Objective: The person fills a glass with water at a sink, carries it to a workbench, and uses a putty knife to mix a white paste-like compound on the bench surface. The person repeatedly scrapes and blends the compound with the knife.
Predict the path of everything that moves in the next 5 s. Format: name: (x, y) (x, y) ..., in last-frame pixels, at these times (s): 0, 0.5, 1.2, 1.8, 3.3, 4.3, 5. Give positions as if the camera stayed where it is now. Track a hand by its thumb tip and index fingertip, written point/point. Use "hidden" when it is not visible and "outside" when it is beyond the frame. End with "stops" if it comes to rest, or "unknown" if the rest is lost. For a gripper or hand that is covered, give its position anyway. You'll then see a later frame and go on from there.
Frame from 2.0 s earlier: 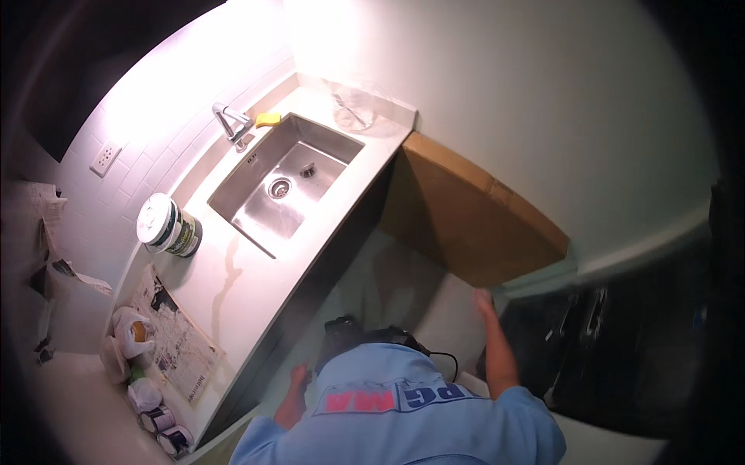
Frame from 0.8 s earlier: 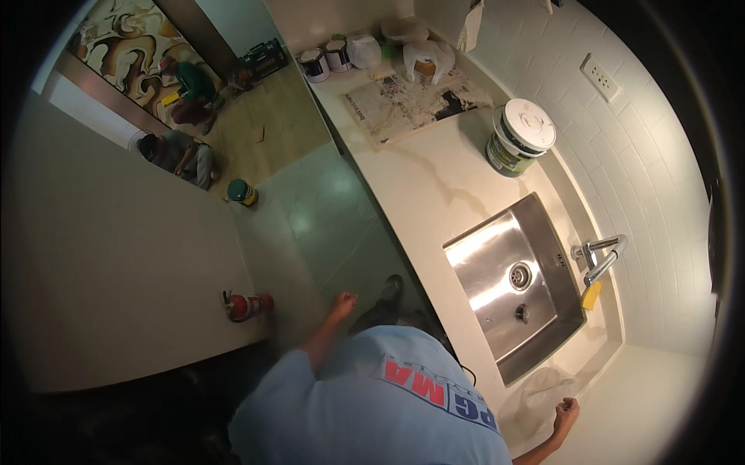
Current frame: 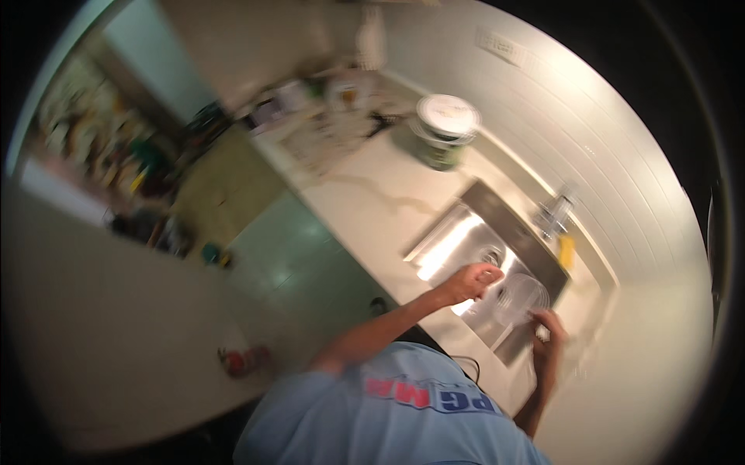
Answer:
clear plastic cup: (521, 300) (487, 278) (522, 251) (507, 240) (492, 231) (498, 239) (501, 244)
chrome faucet lever: (561, 227) (561, 227) (557, 225) (552, 225) (545, 219) (552, 225) (550, 228)
left hand: (497, 275)/(500, 275) (481, 267)/(481, 259) (510, 240)/(507, 239) (498, 231)/(496, 229) (486, 219)/(484, 220) (492, 228)/(490, 228) (491, 233)/(488, 235)
right hand: (533, 330)/(533, 317) (547, 271)/(550, 269) (564, 220)/(556, 223) (556, 221)/(554, 225) (555, 215)/(551, 221) (557, 217)/(555, 222) (550, 220)/(550, 225)

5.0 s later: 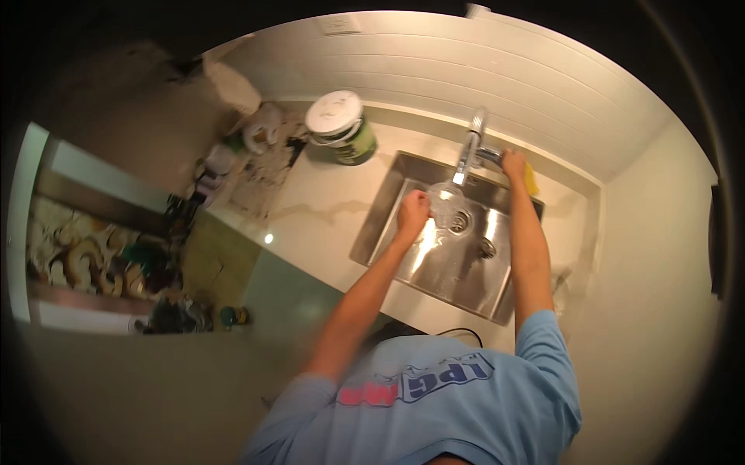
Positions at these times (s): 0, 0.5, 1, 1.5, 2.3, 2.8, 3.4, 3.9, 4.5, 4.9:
clear plastic cup: (445, 202) (445, 197) (436, 198) (439, 198) (439, 197) (440, 198) (446, 192) (442, 212) (466, 261) (470, 276)
left hand: (426, 196)/(427, 199) (428, 192)/(429, 194) (424, 190)/(424, 191) (424, 190)/(424, 193) (424, 191)/(425, 193) (425, 189)/(426, 192) (429, 186)/(430, 188) (424, 203)/(424, 205) (452, 252)/(450, 251) (416, 271)/(411, 261)
right hand: (499, 150)/(503, 155) (508, 145)/(508, 154) (504, 145)/(506, 151) (503, 145)/(506, 150) (503, 145)/(506, 152) (504, 145)/(506, 152) (506, 142)/(507, 143) (519, 147)/(519, 148) (449, 282)/(485, 234) (459, 287)/(482, 257)

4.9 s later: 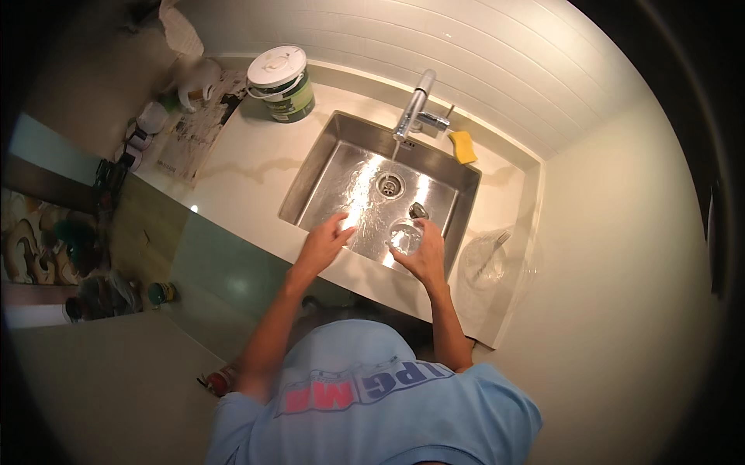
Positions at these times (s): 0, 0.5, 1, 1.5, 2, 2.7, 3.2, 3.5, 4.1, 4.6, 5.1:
clear plastic cup: (406, 238) (374, 239) (208, 243) (135, 225) (89, 206) (71, 193) (58, 195) (52, 212) (43, 256) (42, 287) (45, 316)
left hand: (350, 232)/(344, 222) (266, 382)/(270, 384) (247, 377)/(253, 376) (182, 334)/(188, 336) (172, 318)/(178, 319) (95, 253)/(98, 253) (108, 236)/(111, 235) (102, 240)/(104, 238) (81, 274)/(83, 273) (82, 264)/(83, 263) (67, 300)/(69, 301)
right hand: (395, 249)/(418, 219) (365, 247)/(384, 214) (206, 250)/(206, 212) (136, 234)/(132, 207) (91, 214)/(86, 196) (72, 197)/(69, 187) (60, 195)/(55, 196) (54, 211)/(50, 214) (44, 254)/(41, 259) (43, 285)/(41, 291) (45, 314)/(44, 320)

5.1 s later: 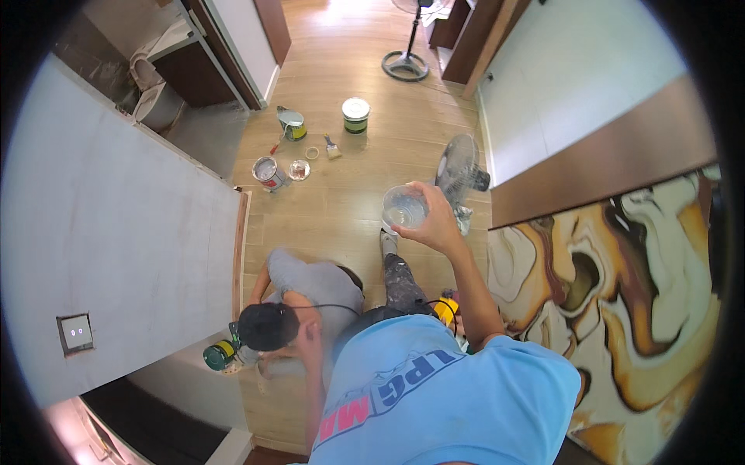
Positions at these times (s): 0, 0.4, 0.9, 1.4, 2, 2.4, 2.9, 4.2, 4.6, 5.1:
clear plastic cup: (404, 209) (419, 84) (428, 25) (430, 4) outside outside outside outside outside outside
left hand: (315, 324)/(313, 321) (330, 226)/(327, 227) (319, 182)/(322, 186) (321, 41)/(323, 44) (333, 48)/(335, 49) outside/(311, 0) outside outside outside outside
right hand: (398, 227)/(413, 185) (417, 98)/(422, 72) (424, 32)/(433, 18) (425, 8)/outside outside outside outside outside outside outside

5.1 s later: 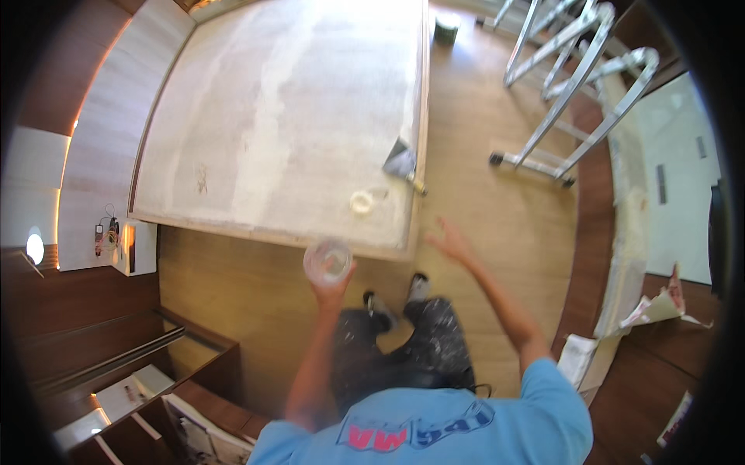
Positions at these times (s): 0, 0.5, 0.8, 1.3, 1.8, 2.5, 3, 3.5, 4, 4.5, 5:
clear plastic cup: (328, 263) (330, 210) (330, 203) (331, 199) (337, 201) (340, 201) stops
metal putty knife with black and yellow handle: (404, 167) (407, 159) (408, 152) stops
left hand: (353, 263)/(317, 245) (347, 214)/(325, 201) (344, 209)/(326, 194) (344, 204)/(329, 188) (347, 207)/(332, 190) (348, 208)/(334, 191) stops
right hand: (424, 235)/(434, 214) (412, 180)/(409, 169) (415, 177)/(412, 166) stops

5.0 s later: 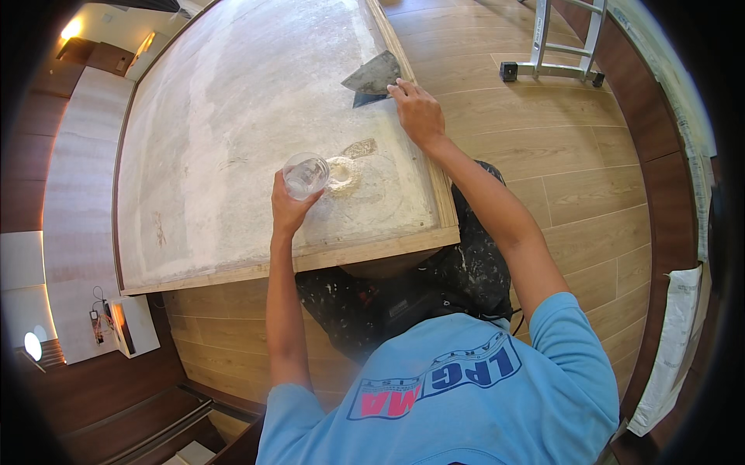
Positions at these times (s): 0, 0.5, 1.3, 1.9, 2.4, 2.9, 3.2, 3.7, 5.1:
clear plastic cup: (305, 177) (304, 178) (305, 183) (273, 184) (248, 200) (256, 199) stops
metal putty knife with black and yellow handle: (378, 77) (378, 77) (380, 80) (379, 77) (380, 76) (362, 84) (265, 225) (197, 279) (202, 269)
dark blue scraper with wooden grip: (367, 100) (367, 100) (367, 100) (367, 100) (367, 100) (367, 100) (367, 100) (373, 86) (389, 161)
left hand: (321, 189)/(295, 168) (320, 191)/(293, 171) (320, 196)/(294, 174) (292, 181)/(266, 173) (264, 187)/(240, 190) (263, 231)/(250, 228) (301, 229)/(309, 208) (196, 263)/(204, 253) (206, 259)/(213, 255)
right hand: (400, 99)/(393, 86) (400, 98)/(393, 87) (401, 102)/(393, 91) (402, 98)/(393, 87) (401, 98)/(394, 86) (388, 119)/(381, 100) (311, 250)/(294, 221) (384, 101)/(380, 71) (400, 152)/(401, 144)

